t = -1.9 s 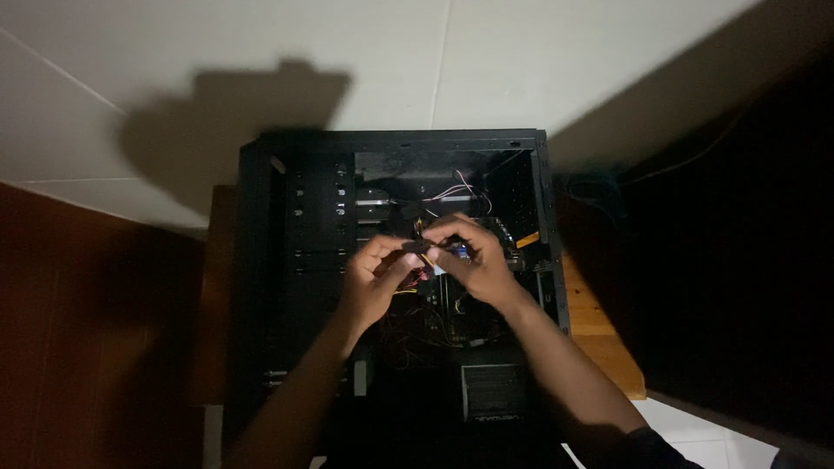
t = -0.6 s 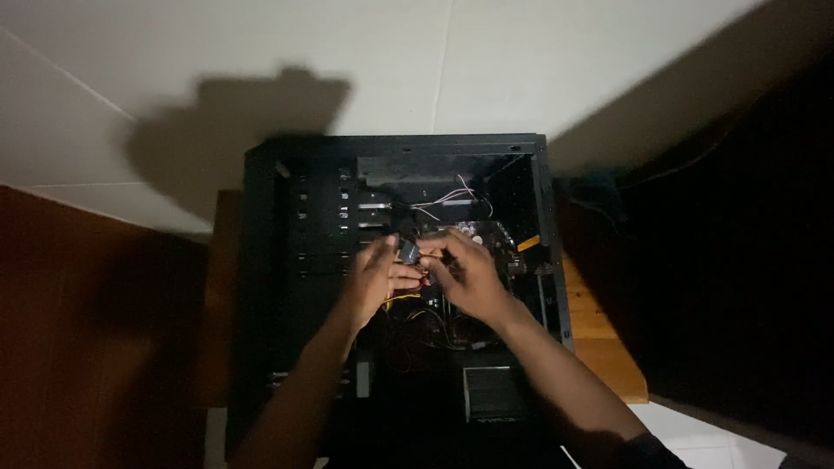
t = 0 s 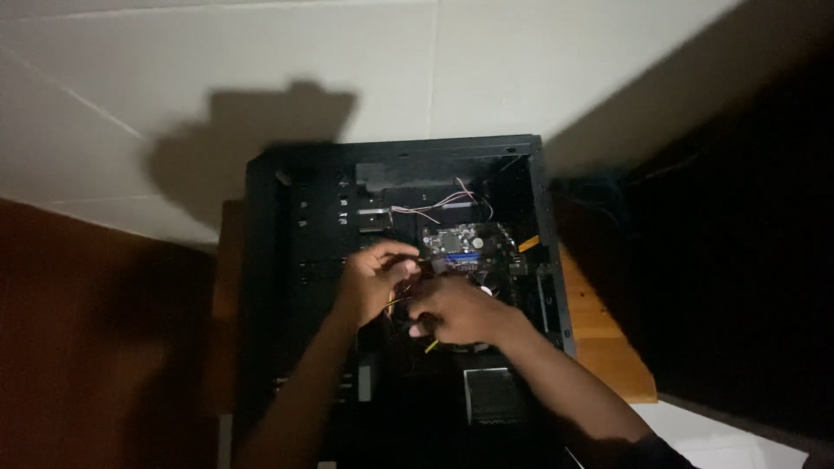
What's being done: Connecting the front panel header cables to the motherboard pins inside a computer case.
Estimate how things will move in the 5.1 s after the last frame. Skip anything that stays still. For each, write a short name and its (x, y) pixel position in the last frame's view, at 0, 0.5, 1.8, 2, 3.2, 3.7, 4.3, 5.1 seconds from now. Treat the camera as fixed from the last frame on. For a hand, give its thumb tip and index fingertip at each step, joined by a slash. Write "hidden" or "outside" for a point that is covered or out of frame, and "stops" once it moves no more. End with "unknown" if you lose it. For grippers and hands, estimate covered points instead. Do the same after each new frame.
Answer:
multicolored power cable bundle with black and white connectors: (410, 292) (412, 282) (420, 257) (417, 255) (413, 266) stops
left hand: (413, 264)/(416, 251) (420, 240)/(419, 245) (423, 290)/(426, 270) (425, 313)/(425, 273) (425, 318)/(417, 281) (423, 309)/(412, 279) (429, 305)/(418, 273) (425, 302)/(417, 274)
right hand: (409, 329)/(419, 326) (412, 290)/(420, 285) (409, 234)/(409, 225) (418, 227)/(415, 218) (408, 249)/(403, 241) stops

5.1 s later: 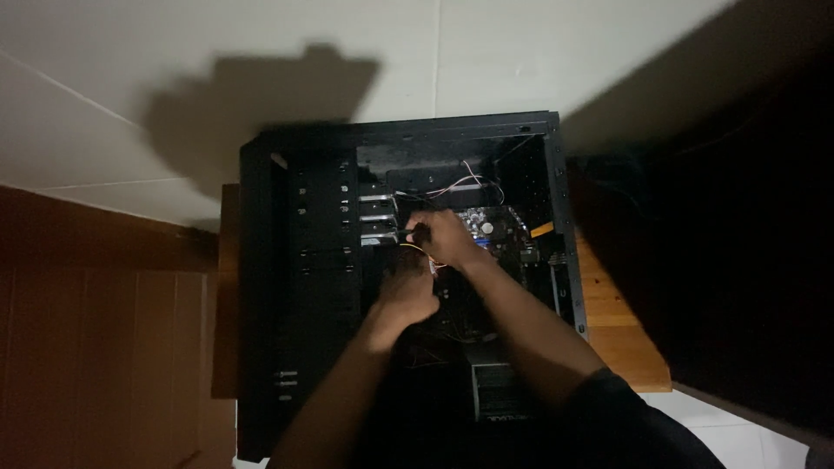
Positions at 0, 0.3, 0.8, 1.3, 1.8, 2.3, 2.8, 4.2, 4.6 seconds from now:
left hand: (435, 295)/(426, 264) (434, 295)/(425, 265) (434, 295)/(427, 266) (434, 285)/(435, 275) (348, 221)/(345, 197) (351, 226)/(342, 198) (369, 227)/(343, 196) stops

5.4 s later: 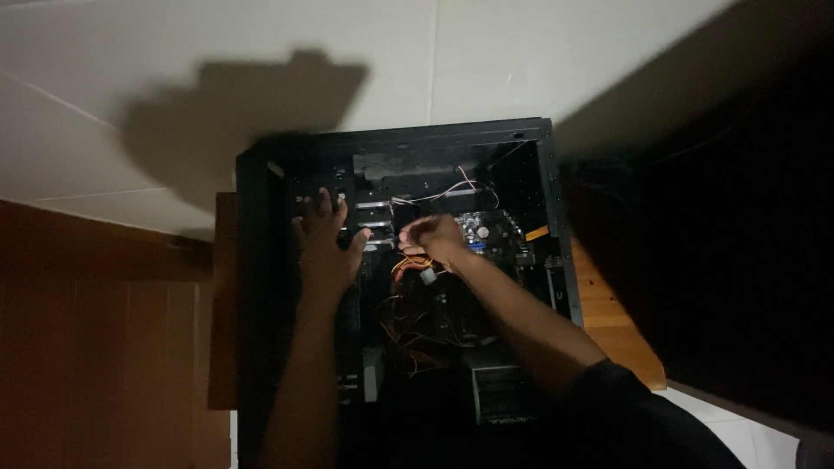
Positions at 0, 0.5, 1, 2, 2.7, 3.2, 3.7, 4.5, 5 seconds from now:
right hand: (400, 237)/(403, 232) (401, 240)/(404, 234) (402, 236)/(405, 235) (423, 231)/(428, 233) (420, 240)/(427, 239) (429, 223)/(428, 218) (434, 209)/(441, 194) (444, 222)/(445, 224) (448, 217)/(445, 207)

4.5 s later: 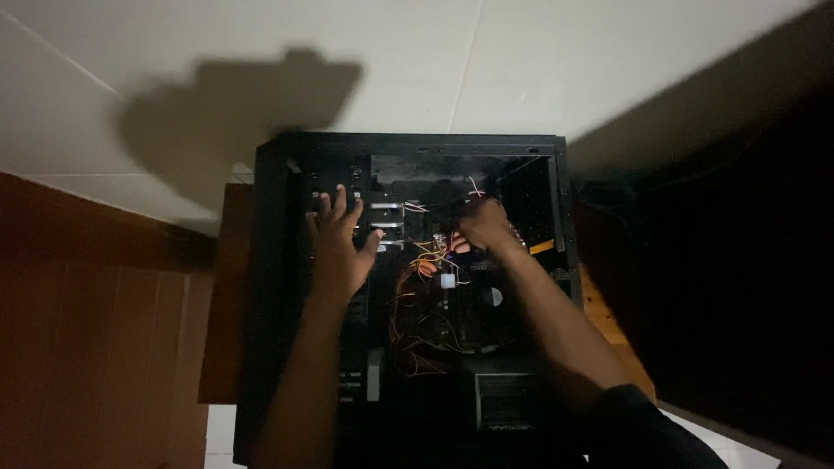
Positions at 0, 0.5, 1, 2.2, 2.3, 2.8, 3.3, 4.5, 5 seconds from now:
multicolored power cable bundle with black and white connectors: (431, 258) (434, 260) (437, 264) (429, 278) (432, 278) (437, 282) (436, 275) stops
left hand: (378, 233)/(360, 202) (379, 233)/(360, 203) (380, 233)/(360, 203) (386, 230)/(386, 221) (416, 262)/(418, 248) (440, 327)/(437, 299) (426, 306)/(434, 305) (442, 299)/(423, 290) (443, 287)/(445, 254)
right hand: (453, 228)/(453, 230) (459, 223)/(455, 213) (471, 253)/(481, 266) (465, 298)/(474, 299) (472, 295)/(477, 295) (468, 300)/(479, 301) (471, 281)/(478, 282) (448, 255)/(458, 260) (448, 261)/(442, 263)

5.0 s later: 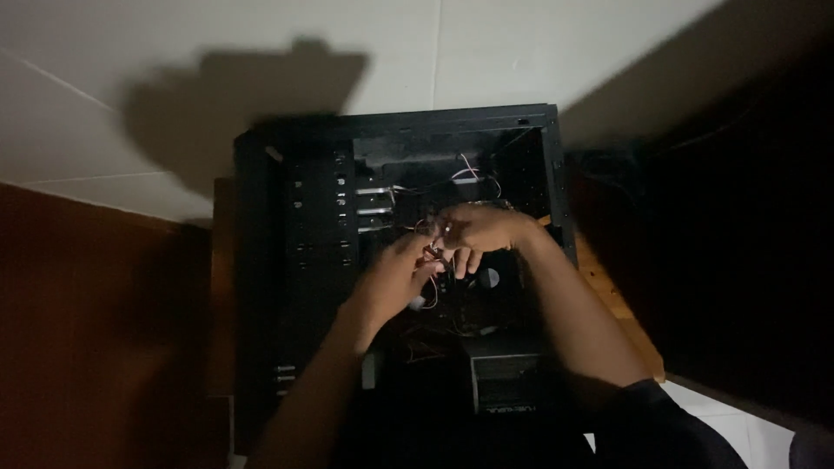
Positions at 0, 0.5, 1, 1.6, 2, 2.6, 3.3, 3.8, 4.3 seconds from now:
multicolored power cable bundle with black and white connectors: (433, 257) (421, 257) (421, 257) (444, 237) (442, 244) (433, 246) (431, 247) (424, 254) (408, 256)
left hand: (435, 273)/(436, 239) (455, 279)/(456, 267) (449, 280)/(451, 278) (443, 288)/(448, 265) (429, 255)/(431, 236) (406, 226)/(404, 210) (419, 239)/(407, 213) (418, 232)/(421, 223) (406, 222)/(408, 219)
right hand: (440, 246)/(435, 248) (420, 232)/(429, 232) (413, 235)/(428, 235) (466, 176)/(477, 143) (511, 160)/(512, 143) (480, 186)/(483, 157) (468, 193)/(466, 170) (466, 195)/(460, 179) (411, 244)/(400, 215)

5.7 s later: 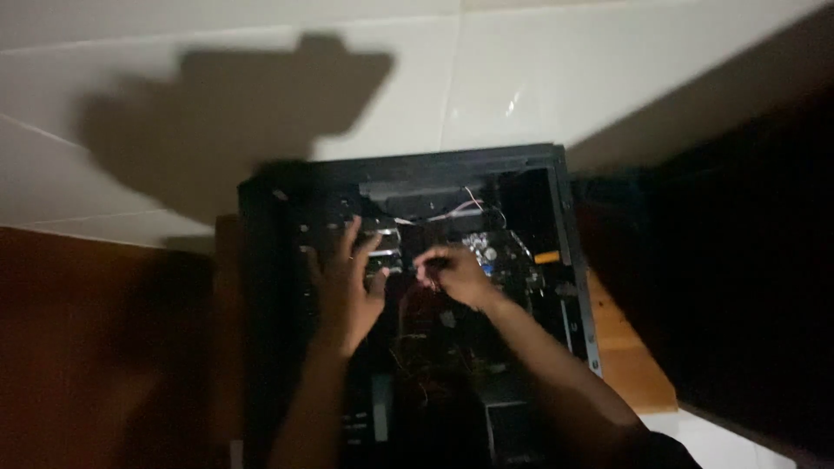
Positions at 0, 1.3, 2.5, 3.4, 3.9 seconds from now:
left hand: (384, 270)/(376, 235) (395, 269)/(344, 224) stops

